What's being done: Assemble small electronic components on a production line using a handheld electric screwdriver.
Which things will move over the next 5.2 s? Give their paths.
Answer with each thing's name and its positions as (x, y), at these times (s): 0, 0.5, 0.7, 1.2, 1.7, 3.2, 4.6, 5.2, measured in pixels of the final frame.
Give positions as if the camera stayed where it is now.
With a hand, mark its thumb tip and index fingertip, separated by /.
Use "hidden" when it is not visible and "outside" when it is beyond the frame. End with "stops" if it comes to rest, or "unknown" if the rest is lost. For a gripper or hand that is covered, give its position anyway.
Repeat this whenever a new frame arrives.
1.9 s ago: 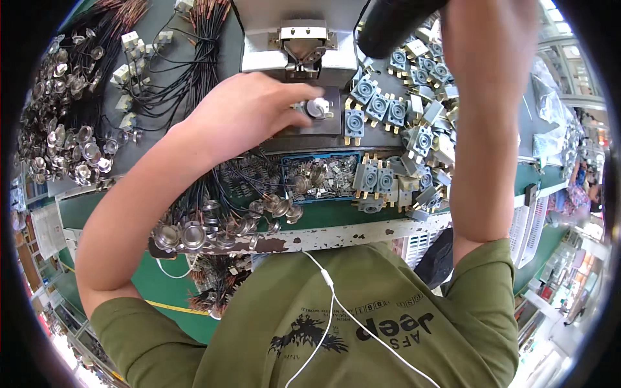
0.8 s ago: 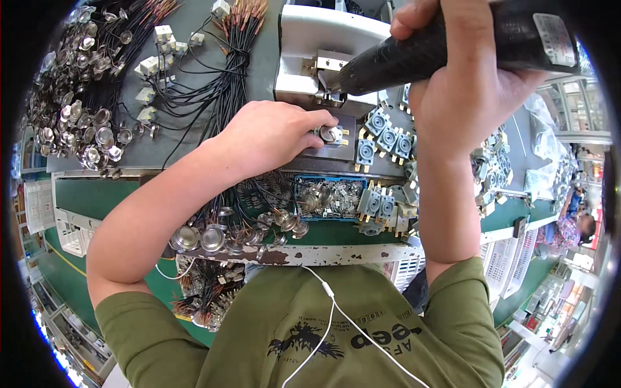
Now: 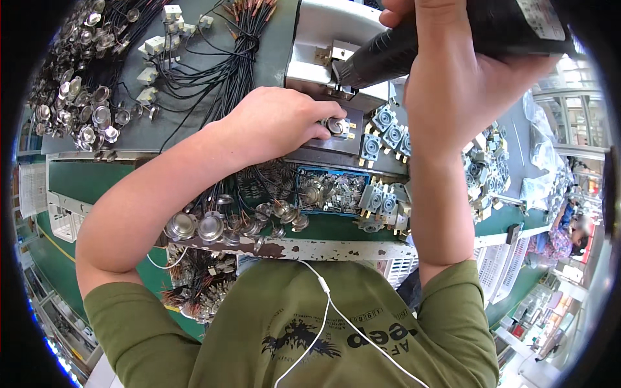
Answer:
black electric screwdriver: (451, 34) (457, 31) (455, 27) (455, 47) (462, 92) (451, 110) (484, 40) (482, 5)
left hand: (323, 136)/(333, 116) (323, 136)/(338, 116) (323, 136)/(338, 116) (324, 137)/(336, 117) (326, 132)/(331, 112) (336, 135)/(347, 111) (320, 177)/(332, 170) (317, 173)/(322, 165)
right hand: outside outside outside outside (432, 27)/(446, 30) (492, 82)/(503, 75) outside (443, 7)/outside

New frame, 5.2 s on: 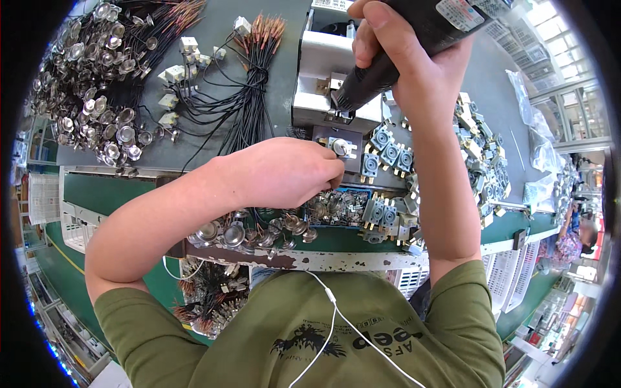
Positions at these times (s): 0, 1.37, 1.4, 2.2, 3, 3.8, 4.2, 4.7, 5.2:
black electric screwdriver: (417, 34) (393, 74) (392, 73) (359, 73) (354, 82) (404, 77) stops
grey switch block with brass tabs: (342, 148) (342, 148) (342, 148) (342, 148) (342, 148) (333, 157) (193, 52) (188, 51) hidden
round metal cap with black wires: (340, 147) (335, 147) (334, 147) (334, 147) (333, 146) (328, 155) hidden hidden hidden
left hand: (320, 188)/(324, 182) (313, 156)/(312, 149) (313, 156)/(312, 149) (318, 156)/(313, 148) (319, 154)/(314, 131) (317, 161)/(333, 148) (193, 56)/(195, 29) (271, 141)/(269, 134) (268, 135)/(265, 132)
right hand: (387, 46)/outside (345, 60)/(418, 14) (347, 58)/(420, 13) (315, 68)/(352, 0) (296, 84)/(363, 10) (411, 20)/(450, 5) (357, 184)/(342, 170) (394, 173)/(383, 157) (399, 117)/(400, 99)

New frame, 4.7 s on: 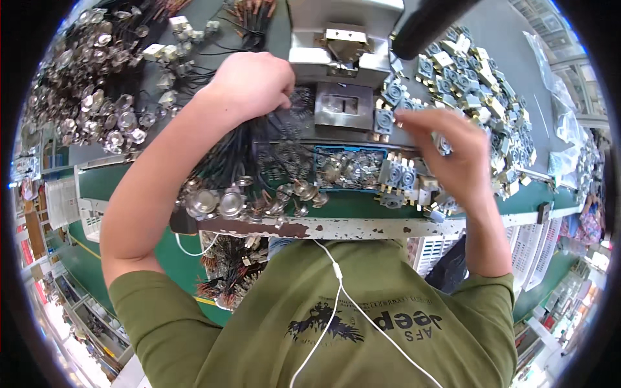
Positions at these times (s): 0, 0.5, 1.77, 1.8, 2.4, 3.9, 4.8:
grey switch block with brass tabs: hidden hidden (333, 99) (335, 100) (348, 103) stops
round metal cap with black wires: hidden hidden hidden hidden hidden (334, 171) (370, 133)
left hand: (279, 103)/(276, 97) (274, 97)/(271, 95) (244, 75)/(243, 59) (246, 76)/(244, 60) (249, 129)/(258, 114) (338, 103)/(339, 97) (314, 132)/(326, 121)
right hand: (413, 131)/(400, 112) (417, 74)/(417, 56) (350, 113)/(353, 98) (349, 112)/(354, 99) (319, 163)/(324, 137) (344, 169)/(330, 153) (369, 141)/(354, 119)

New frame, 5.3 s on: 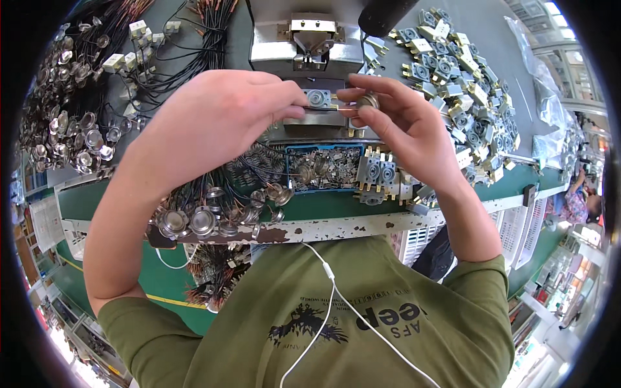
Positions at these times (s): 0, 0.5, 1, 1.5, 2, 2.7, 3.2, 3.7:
black electric screwdriver: (386, 14) (386, 14) (386, 14) (386, 14) (386, 14) (395, 15) outside outside
round metal cap with black wires: (367, 103) (347, 97) (349, 91) (337, 118) (305, 165) (314, 99) stops
left hand: (279, 116)/(289, 106) (280, 111)/(278, 99) (276, 107)/(286, 100) (304, 128)/(285, 110) (285, 179)/(309, 158) (306, 110)/(309, 86) (305, 110)/(308, 88) (305, 113)/(308, 91)
right hand: (359, 119)/(348, 80) (352, 99)/(338, 81) (359, 83)/(336, 82) (336, 136)/(328, 98) (340, 131)/(330, 74) unknown

